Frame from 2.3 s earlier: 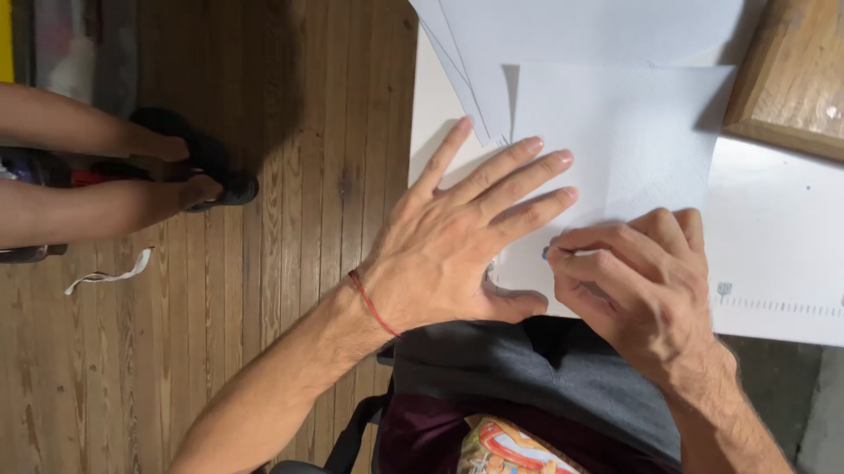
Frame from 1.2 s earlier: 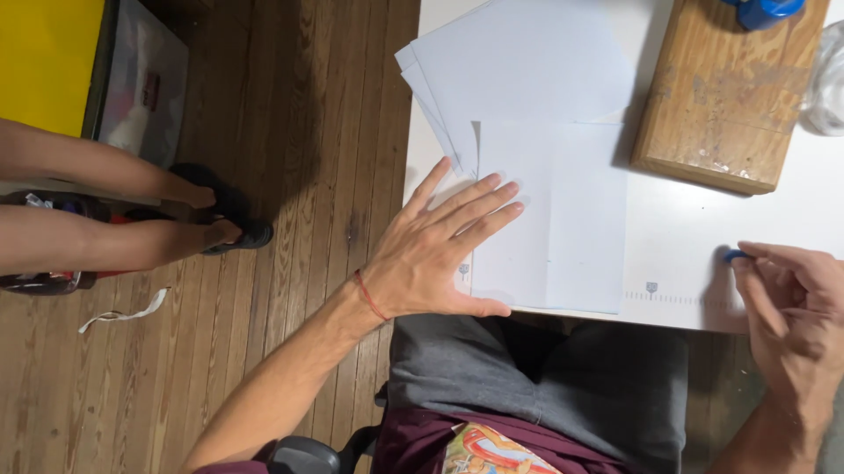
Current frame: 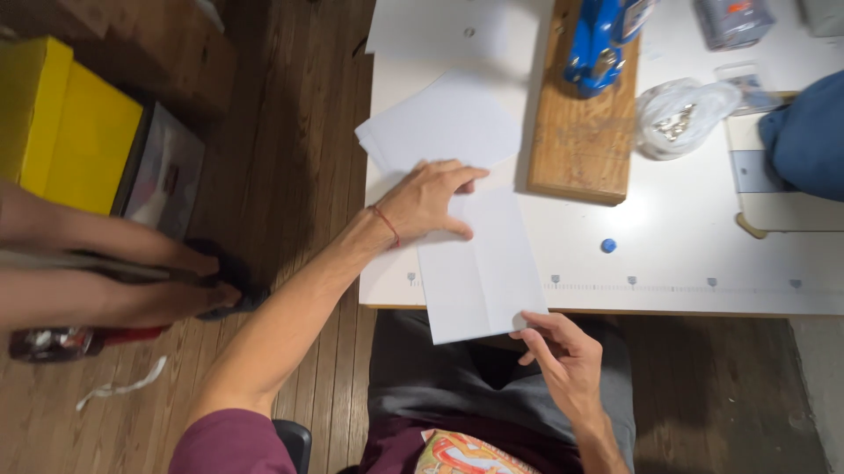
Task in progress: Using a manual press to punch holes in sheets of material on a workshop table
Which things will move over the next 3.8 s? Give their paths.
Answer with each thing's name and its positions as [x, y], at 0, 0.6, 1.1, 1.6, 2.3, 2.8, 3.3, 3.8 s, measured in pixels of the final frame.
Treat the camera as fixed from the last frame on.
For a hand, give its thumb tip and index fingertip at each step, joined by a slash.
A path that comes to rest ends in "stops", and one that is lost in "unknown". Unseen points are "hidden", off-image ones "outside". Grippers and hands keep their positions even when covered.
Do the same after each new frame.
creased white sheet: [480, 263] [558, 148] [548, 102] [544, 111] [553, 97] [550, 109] [545, 114] [547, 98]
left hand: [475, 242]/[488, 177] [582, 90]/[589, 41] [616, 40]/[603, 40] [594, 59]/[584, 59] [613, 54]/[565, 25] [605, 57]/[590, 55] [601, 60]/[587, 60] [603, 57]/[567, 47]
right hand: [526, 332]/[522, 315] [614, 115]/[635, 91] [623, 67]/[636, 45] [624, 65]/[644, 40] outside unknown

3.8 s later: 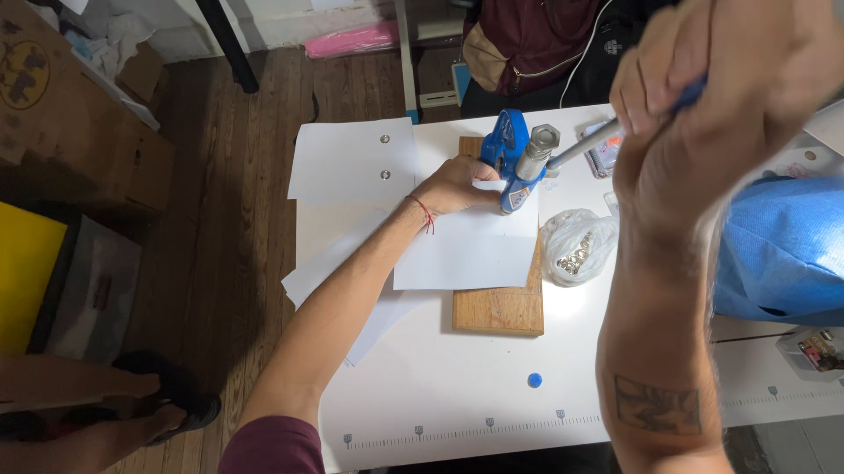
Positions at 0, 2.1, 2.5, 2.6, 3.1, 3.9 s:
creased white sheet: [468, 241] [511, 235] [465, 247] [445, 251] [448, 302] [449, 320]
metal press lever with blue grip: [617, 126] hidden [525, 48] stops
left hand: [512, 204]/[478, 196] [531, 180]/[530, 168] [484, 195]/[471, 204] [466, 205]/[457, 216] [462, 248]/[457, 251] [451, 256]/[442, 269]

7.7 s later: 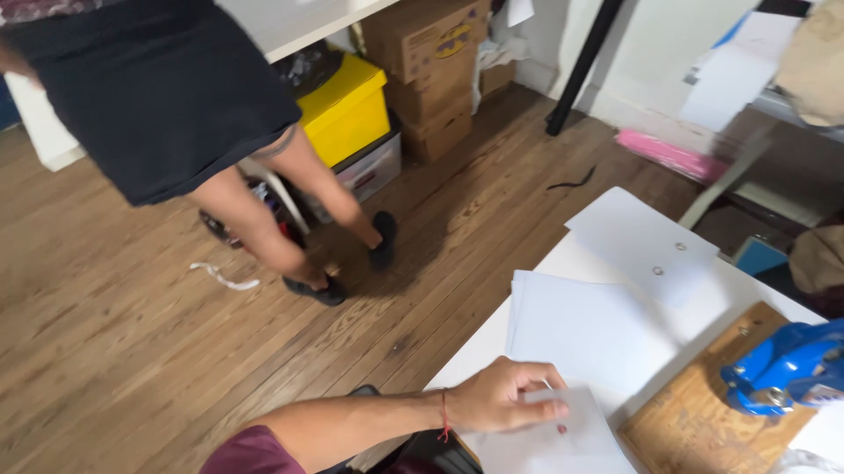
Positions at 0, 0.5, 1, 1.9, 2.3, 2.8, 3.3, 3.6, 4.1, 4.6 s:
creased white sheet: [554, 448] [608, 464] outside [647, 440] [630, 414] outside [610, 431] [607, 452] [623, 471] [686, 425]
left hand: [564, 413]/[560, 406] outside [619, 440]/[641, 410] [608, 379]/[608, 374] [601, 367]/[574, 367] [578, 452]/[580, 441] [606, 387]/[629, 368] [600, 410]/[624, 386] [621, 430]/[626, 415] [718, 363]/[723, 337]

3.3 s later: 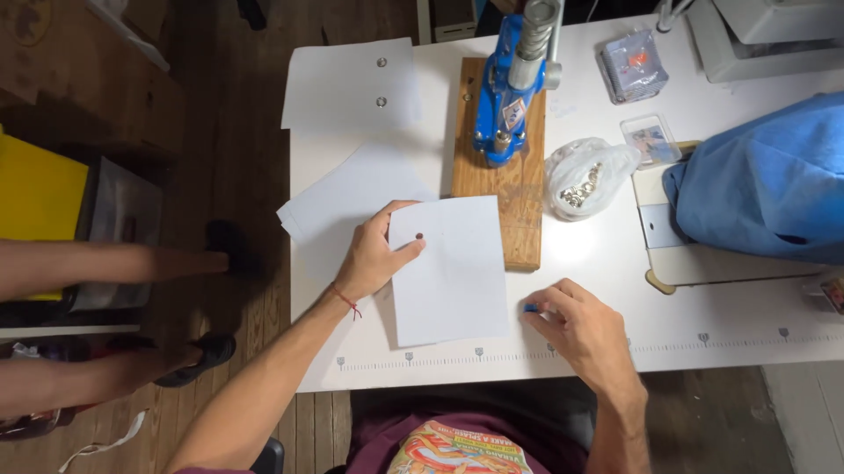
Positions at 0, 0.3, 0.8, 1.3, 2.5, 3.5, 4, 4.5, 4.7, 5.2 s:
creased white sheet: [448, 271] [459, 287] [471, 295] [487, 214] [490, 200] [483, 187] stops
small round blue marking piece: [531, 308] [585, 271] [585, 276] stops
metal press lever with blue grip: [558, 20] [558, 20] [558, 20] [558, 20] [558, 20] hidden hidden outside outside outside
left hand: [420, 243]/[423, 211] [431, 263]/[432, 227] [448, 268]/[445, 252] [462, 151]/[454, 124] [507, 135]/[504, 131] [514, 126]/[515, 112] [515, 130]/[511, 120] [513, 137]/[506, 129] [512, 135]/[507, 127] [510, 134]/[505, 123]
right hand: [525, 318]/[526, 310] [580, 285]/[581, 263] [530, 259]/[534, 221] [531, 164]/[528, 171] [529, 129]/[529, 139] unknown

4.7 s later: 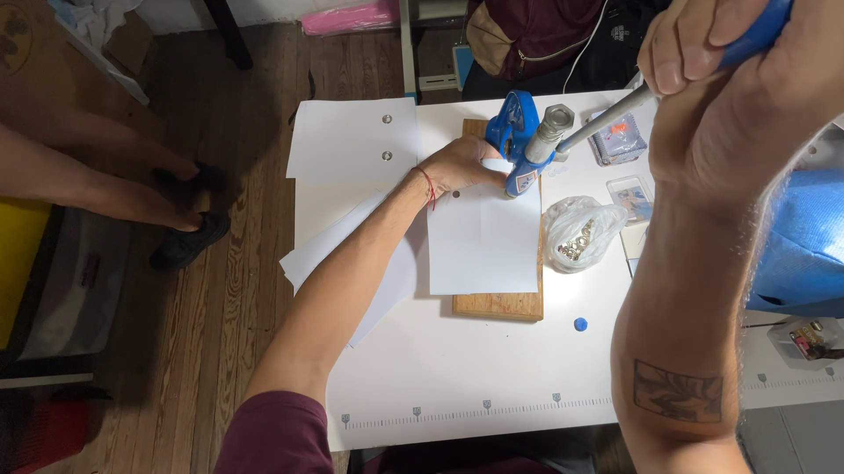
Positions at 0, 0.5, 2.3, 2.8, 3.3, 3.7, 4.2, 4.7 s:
creased white sheet: [484, 233] [484, 235] [491, 215] [490, 214] [491, 227] [490, 246] [462, 326] [444, 365]
metal press lever with blue grip: [640, 96] [620, 47] hidden hidden [632, 201] [591, 40] stops
left hand: [520, 188]/[512, 179] [512, 185]/[505, 173] [470, 242]/[456, 175] [473, 231]/[458, 174] [470, 241]/[452, 172] [462, 260]/[445, 191] [448, 349]/[434, 251] [418, 388]/[409, 299]

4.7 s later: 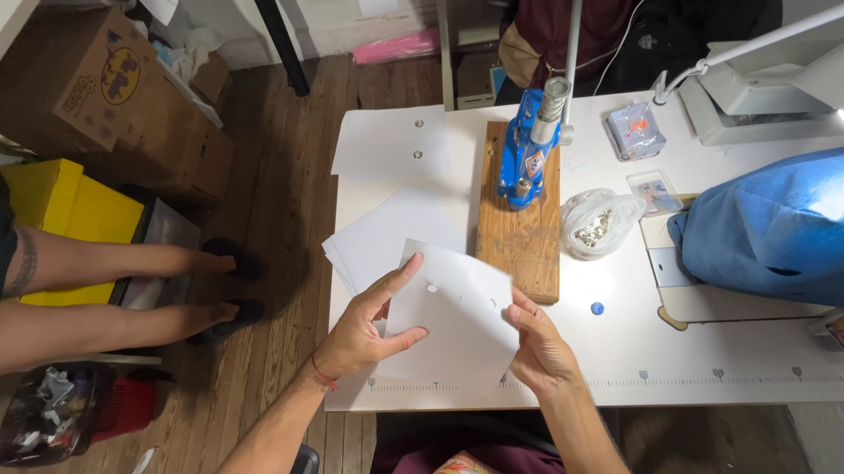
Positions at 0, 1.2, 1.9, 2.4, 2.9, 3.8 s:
creased white sheet: [448, 323] [454, 312] [459, 311] [444, 325] [443, 328] [481, 318]
left hand: [422, 336]/[415, 257] [425, 328]/[418, 251] [424, 326]/[422, 252] [424, 335]/[430, 261] [425, 337]/[433, 260] [452, 322]/[454, 269]
right hand: [503, 307]/[490, 280] [498, 299]/[527, 254] [505, 294]/[503, 287] [631, 294]/[619, 257] [643, 267]/[636, 269] [505, 325]/[516, 288]

